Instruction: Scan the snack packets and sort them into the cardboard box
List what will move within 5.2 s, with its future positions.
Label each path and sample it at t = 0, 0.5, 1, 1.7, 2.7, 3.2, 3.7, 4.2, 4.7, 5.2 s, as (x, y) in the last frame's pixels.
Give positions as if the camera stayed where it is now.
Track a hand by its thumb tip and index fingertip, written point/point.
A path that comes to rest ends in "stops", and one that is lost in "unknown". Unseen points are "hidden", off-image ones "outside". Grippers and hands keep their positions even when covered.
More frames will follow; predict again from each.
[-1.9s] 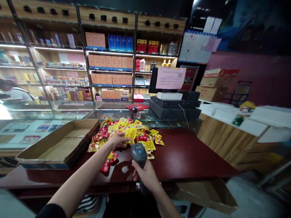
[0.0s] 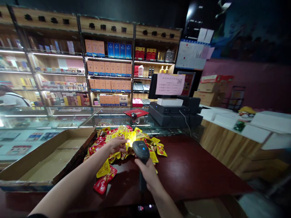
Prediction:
handheld barcode scanner: (142, 156) (132, 144) (89, 144) (122, 150) (148, 160) (153, 155) (142, 146) (127, 160) (132, 130) (150, 123)
shallow cardboard box: (51, 157) (51, 157) (51, 157) (53, 159) (63, 159) (53, 163) stops
yellow snack packet: (131, 139) (113, 142) (72, 149) (57, 160) stops
pile of red and yellow snack packets: (125, 147) (125, 147) (125, 147) (125, 147) (125, 147) (125, 147) (125, 147) (125, 147) (125, 147) (130, 141)
left hand: (131, 141)/(126, 140) (101, 128)/(110, 141) (52, 133)/(65, 145) (87, 156)/(91, 148) (95, 153)/(97, 151) (85, 156)/(85, 155) (114, 158)/(111, 154) (136, 183)/(135, 176) (133, 143)/(134, 142) unknown
right hand: (135, 157)/(136, 155) (128, 137)/(127, 137) (87, 138)/(85, 139) (120, 147)/(118, 146) (145, 156)/(144, 153) (151, 151)/(149, 150) (137, 143)/(135, 143) (136, 99)/(131, 96) (128, 130)/(133, 120) (147, 119)/(151, 113)

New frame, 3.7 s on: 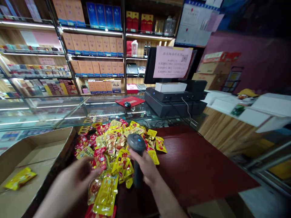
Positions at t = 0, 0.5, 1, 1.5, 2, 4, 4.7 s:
handheld barcode scanner: (137, 153) (114, 183) (121, 133) (148, 118) (157, 116) (165, 117) (179, 114)
pile of red and yellow snack packets: (116, 150) (116, 150) (116, 150) (122, 143) (132, 147) (149, 148) (156, 149)
left hand: (99, 172)/(96, 163) outside/(126, 206) (123, 153)/(125, 147) unknown

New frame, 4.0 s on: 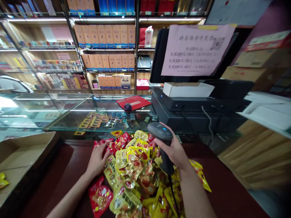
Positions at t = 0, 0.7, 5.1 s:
handheld barcode scanner: (163, 144) (188, 143) hidden
pile of red and yellow snack packets: (139, 174) (151, 178) (159, 209)
left hand: (104, 150)/(104, 143) (122, 146)/(122, 142) (128, 206)/(120, 181)
right hand: (155, 140)/(160, 124) (183, 137)/(186, 122) unknown

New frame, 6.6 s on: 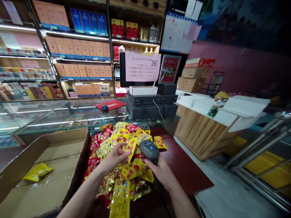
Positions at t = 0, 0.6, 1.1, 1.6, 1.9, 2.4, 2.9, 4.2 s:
handheld barcode scanner: (151, 155) (139, 141) (133, 150) (134, 149) (142, 146) (116, 140) (80, 147) (160, 146)
yellow snack packet: (131, 147) (123, 131) (125, 129) (126, 129) (127, 131) (100, 136) (62, 158) (62, 158)
left hand: (130, 153)/(129, 147) (127, 136)/(127, 138) (125, 132)/(124, 132) (126, 132)/(125, 133) (126, 135)/(124, 136) (81, 125)/(96, 136) (29, 137)/(50, 143) (143, 129)/(142, 132)
right hand: (145, 159)/(144, 153) (132, 143)/(132, 138) (129, 154)/(130, 147) (129, 153)/(130, 148) (138, 141)/(137, 139) (110, 134)/(108, 134) (73, 140)/(70, 141) (156, 137)/(154, 136)

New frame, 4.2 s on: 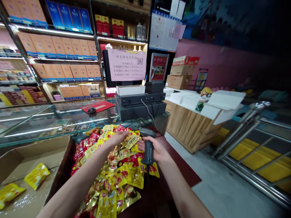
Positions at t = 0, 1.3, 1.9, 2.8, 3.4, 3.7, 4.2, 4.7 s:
handheld barcode scanner: (148, 147) (128, 147) (124, 153) (121, 152) (120, 151) (115, 145) (110, 144) (117, 138)
pale gold snack packet: (130, 140) (119, 148) (114, 133) (113, 132) (113, 131) (107, 130) (104, 127) (110, 132)
left hand: (130, 131)/(130, 134) (116, 141)/(115, 140) (110, 129)/(112, 126) (108, 129)/(111, 126) (109, 129)/(111, 126) (103, 127)/(104, 124) (98, 126)/(100, 122) (101, 125)/(105, 124)
right hand: (144, 138)/(142, 138) (121, 147)/(124, 140) (119, 159)/(120, 156) (115, 157)/(116, 151) (115, 157)/(114, 154) (110, 150)/(111, 145) (106, 148)/(106, 145) (112, 133)/(113, 132)

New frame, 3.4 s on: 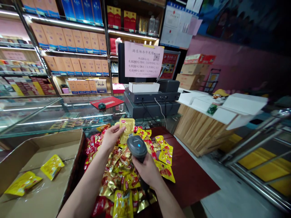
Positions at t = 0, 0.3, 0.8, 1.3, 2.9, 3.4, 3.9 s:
handheld barcode scanner: (138, 151) (131, 144) (126, 143) (135, 138) (137, 142) (150, 150) (144, 144)
pale gold snack packet: (126, 130) (120, 127) (116, 125) (123, 130) (67, 164) stops
left hand: (126, 128)/(127, 124) (119, 125)/(119, 121) (114, 123)/(114, 120) (117, 123)/(120, 121) (101, 127)/(116, 130) (131, 150)/(129, 143) (131, 145)/(132, 140)
right hand: (133, 157)/(132, 154) (126, 149)/(126, 144) (122, 147)/(122, 144) (129, 132)/(129, 131) (131, 134)/(130, 133) (145, 146)/(144, 143) (141, 137)/(139, 134)

